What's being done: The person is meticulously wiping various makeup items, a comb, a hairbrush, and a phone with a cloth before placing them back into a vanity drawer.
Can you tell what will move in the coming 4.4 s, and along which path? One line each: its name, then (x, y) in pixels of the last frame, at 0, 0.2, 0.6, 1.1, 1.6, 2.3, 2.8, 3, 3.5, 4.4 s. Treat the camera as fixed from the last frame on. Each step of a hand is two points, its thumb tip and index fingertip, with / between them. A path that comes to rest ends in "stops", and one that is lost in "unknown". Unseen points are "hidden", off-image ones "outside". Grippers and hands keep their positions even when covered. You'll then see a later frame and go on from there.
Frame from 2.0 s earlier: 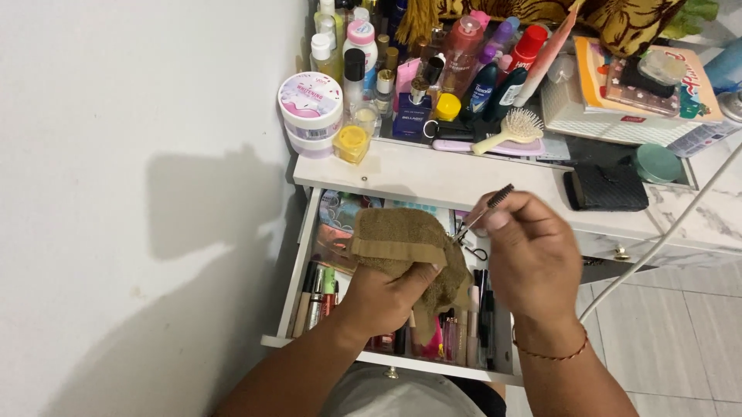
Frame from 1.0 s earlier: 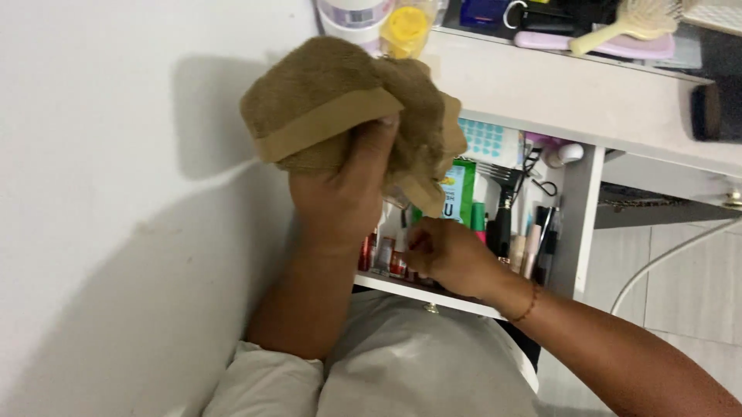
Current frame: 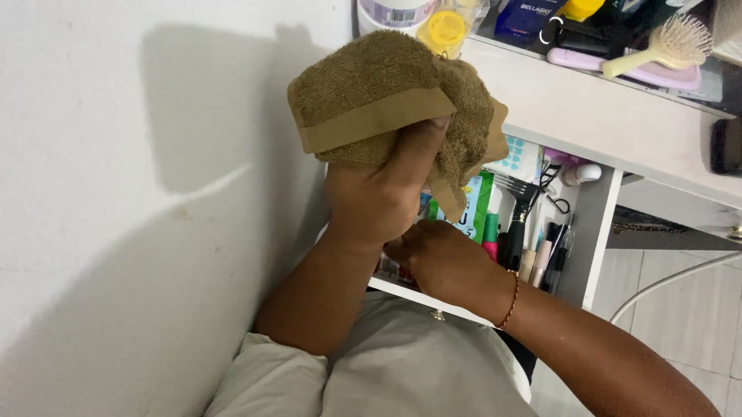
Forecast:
olive brown cloth: (397, 107) (390, 115) (414, 107) (465, 84) (493, 90) (504, 140) (474, 146) (465, 148) (477, 155) (473, 179)
cream bear-shaped hairbrush: (665, 49) (665, 49) (665, 49) (665, 49) (705, 33) (628, 67) (524, 93) (527, 97) (559, 101) (598, 125)
left hand: (442, 121)/(432, 91) (432, 141)/(436, 112) (430, 89)/(433, 55) (448, 35)/(440, 11) (483, 53)/(493, 6) (537, 164)/(543, 164) (491, 143)/(505, 145) (487, 143)/(486, 125) (510, 154)/(511, 136) (540, 170)/(544, 150)
right hand: (412, 263)/(395, 260) (406, 270)/(394, 259) (574, 157)/(562, 156) (586, 89)/(621, 45) (649, 90)/(672, 74) (595, 190)/(627, 148) (511, 219)/(505, 224) (539, 227)/(527, 211) (592, 157)/(639, 96) (568, 159)/(534, 131)

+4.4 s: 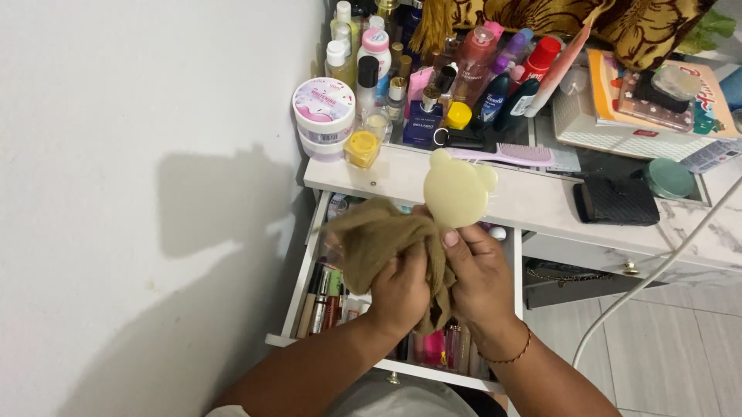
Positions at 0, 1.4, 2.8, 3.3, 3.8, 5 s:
olive brown cloth: (388, 249) (376, 229) (361, 223) (376, 227) (308, 190) (312, 197)
cream bear-shaped hairbrush: (453, 203) (412, 231) (446, 219) (461, 250) (451, 223) (344, 317)
left hand: (433, 237)/(434, 222) (362, 226)/(407, 190) (398, 233)/(400, 242) (407, 264)/(418, 241) (344, 194)/(335, 203) (339, 206)/(356, 177)
right hand: (445, 227)/(425, 210) (426, 286)/(429, 253) (446, 275)/(491, 192) (462, 262)/(477, 204) (459, 238)/(469, 195) (361, 295)/(374, 266)

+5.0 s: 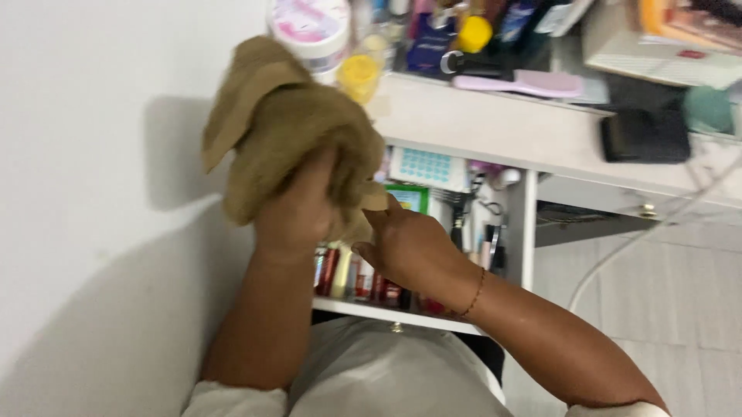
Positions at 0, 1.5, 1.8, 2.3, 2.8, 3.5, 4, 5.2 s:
olive brown cloth: (296, 137) (394, 164) (388, 159) (356, 147) (400, 184) (315, 140) (319, 121) (370, 153)
black quilted wallet: (645, 137) (441, 183) (433, 191) (423, 220) (460, 222) (400, 190) (438, 147) (463, 160)
left hand: (329, 146)/(348, 110) (409, 147)/(451, 135) (394, 148)/(446, 129) (373, 111)/(363, 144) (417, 206)/(425, 210) (353, 128)/(360, 112) (317, 95)/(340, 94) (415, 142)/(414, 129)
right hand: (359, 246)/(372, 214) (422, 255)/(441, 153) (408, 271)/(428, 166) (414, 277)/(434, 186) (470, 205)/(454, 162) (406, 253)/(409, 132) (473, 193)/(493, 85) (450, 201)/(486, 118)

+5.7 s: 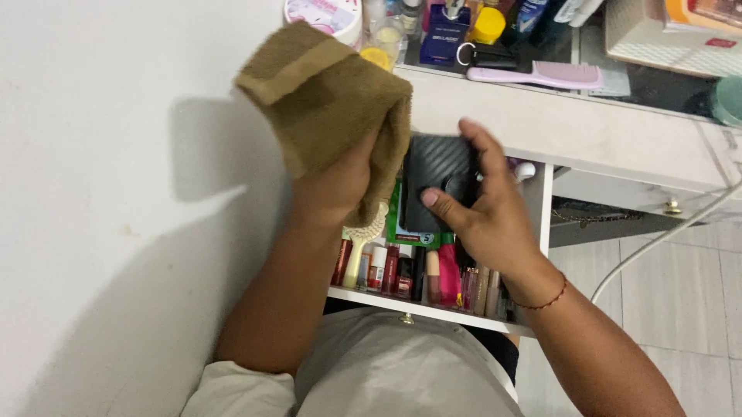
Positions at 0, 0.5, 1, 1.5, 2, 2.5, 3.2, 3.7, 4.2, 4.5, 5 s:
olive brown cloth: (330, 110) (387, 156) (388, 163) (364, 134) (362, 137) (502, 124) (486, 50) (496, 73) (448, 93) (432, 136) (448, 188)
black quilted wallet: (438, 183) (412, 206) (416, 206) (429, 235) (429, 235) (429, 235) (429, 235) (429, 235) (429, 235) hidden hidden
round mint green case: (728, 101) (728, 101) (728, 101) (728, 101) (736, 86) (588, 112) (578, 109) (574, 96) (498, 56) (487, 141) (494, 202)
left hand: (378, 116)/(358, 95) (410, 149)/(389, 116) (425, 178)/(416, 137) (394, 140)/(390, 125) (376, 124)/(384, 117) (527, 81)/(521, 118) (531, 40)/(536, 28) (545, 92)/(537, 44) (449, 53)/(436, 36) (447, 134)/(436, 121) (467, 175)/(466, 161)
right hand: (428, 195)/(463, 126) (403, 209)/(433, 170) (408, 214)/(436, 175) (421, 201)/(443, 172) (680, 91)/outside (564, 125)/(591, 101) (498, 188)/(593, 74) (537, 116)/(594, 6) (615, 91)/(597, 96) (495, 182)/(511, 130) (527, 153)/(523, 165)

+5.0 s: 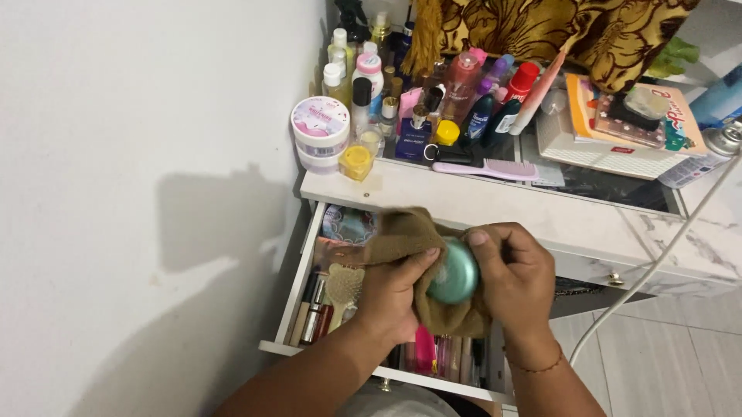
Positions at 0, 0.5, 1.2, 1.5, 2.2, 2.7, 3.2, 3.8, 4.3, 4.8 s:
olive brown cloth: (417, 261) (385, 248) (387, 240) (416, 257) (398, 233) (423, 246) (383, 228) (385, 220) (359, 222) (363, 226)
round mint green case: (453, 272) (422, 273) (417, 289) (453, 249) (434, 280) (464, 242) (409, 266) (408, 235) (402, 258) (464, 277)
left hand: (432, 250)/(432, 239) (410, 258)/(402, 229) (407, 252)/(412, 232) (449, 277)/(460, 246) (412, 240)/(424, 223) (465, 276)/(446, 216) (390, 216)/(399, 219) (383, 198)/(406, 204) (381, 216)/(390, 223) (352, 187)/(367, 192)
right hand: (477, 233)/(475, 243) (442, 296)/(435, 270) (406, 335)/(424, 252) (474, 261)/(450, 200) (424, 312)/(432, 243) (480, 252)/(470, 186) (378, 321)/(419, 231) (396, 270)/(414, 204) (387, 292)/(401, 236) (463, 305)/(461, 246)

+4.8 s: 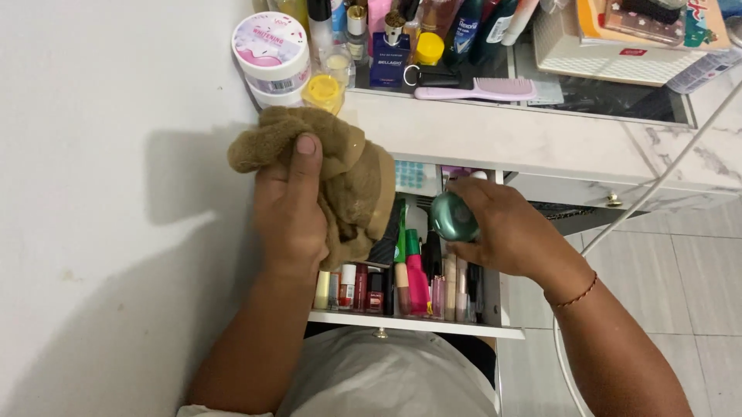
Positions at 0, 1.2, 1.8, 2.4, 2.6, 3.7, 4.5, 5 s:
olive brown cloth: (330, 174) (335, 171) (353, 180) (340, 166) (351, 157) (365, 182) (355, 185) (386, 203)
round mint green case: (453, 217) (466, 236) (466, 236) (466, 236) (466, 236) (466, 236) (466, 236) hidden
lilac comb: (475, 90) (475, 90) (476, 111) (460, 150) (444, 161) (378, 130) (409, 94) (446, 136)
left hand: (307, 125)/(331, 131) (303, 125)/(335, 122) (336, 140)/(355, 136) (320, 136)/(336, 126) (313, 152)/(342, 122) (389, 174)/(396, 174) (410, 175)/(412, 211) (433, 208)/(424, 239)
right hand: (454, 246)/(448, 183) (461, 189)/(456, 158) (435, 166)/(447, 120) (453, 157)/(451, 144) (426, 172)/(433, 152) (400, 186)/(399, 160) (424, 206)/(404, 127) (440, 161)/(411, 154)

